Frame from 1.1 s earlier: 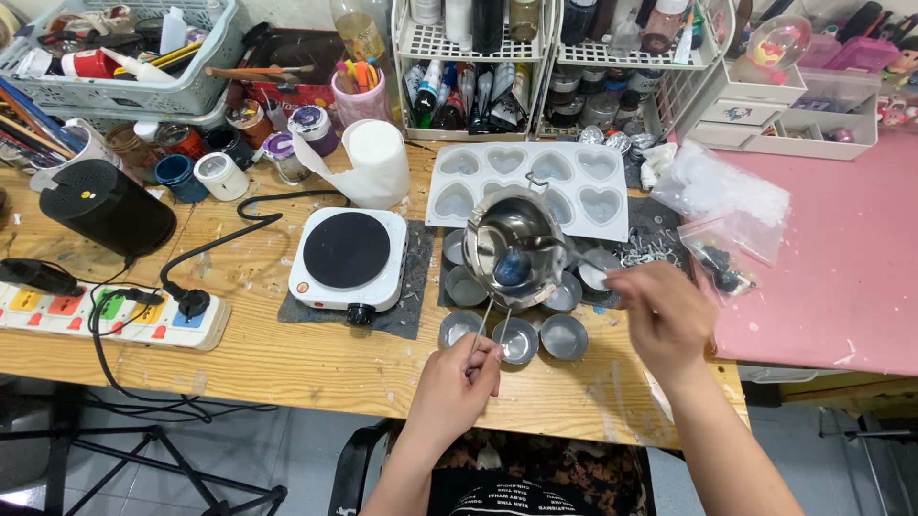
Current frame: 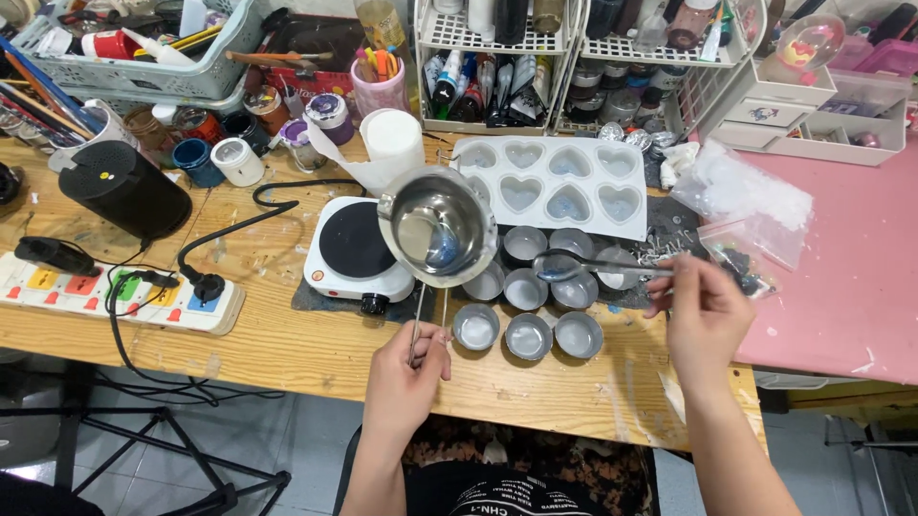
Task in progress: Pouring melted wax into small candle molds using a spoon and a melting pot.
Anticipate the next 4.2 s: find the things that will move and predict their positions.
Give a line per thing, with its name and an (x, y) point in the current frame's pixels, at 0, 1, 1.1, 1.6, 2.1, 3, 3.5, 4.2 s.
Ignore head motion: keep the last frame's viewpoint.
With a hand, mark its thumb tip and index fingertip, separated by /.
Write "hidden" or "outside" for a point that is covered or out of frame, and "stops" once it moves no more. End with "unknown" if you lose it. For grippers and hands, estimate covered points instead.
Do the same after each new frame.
steel melting pot with wire handle: (438, 232) (509, 256) (514, 254) (495, 260) (454, 260) (514, 285) (447, 264) (337, 239)
metal spoon: (610, 267) (552, 281) (553, 277) (602, 289) (588, 341) (556, 306) (576, 253) (521, 288)
left hand: (444, 337)/(447, 343) (487, 368)/(485, 373) (493, 367)/(488, 373) (477, 370)/(476, 375) (450, 374)/(452, 374) (486, 398)/(481, 400) (440, 382)/(444, 383) (352, 339)/(362, 340)
right hand: (682, 261)/(666, 263) (610, 278)/(595, 278) (614, 267)/(601, 269) (702, 268)/(679, 274) (637, 359)/(634, 356) (616, 287)/(600, 288) (672, 229)/(648, 239) (556, 308)/(557, 303)

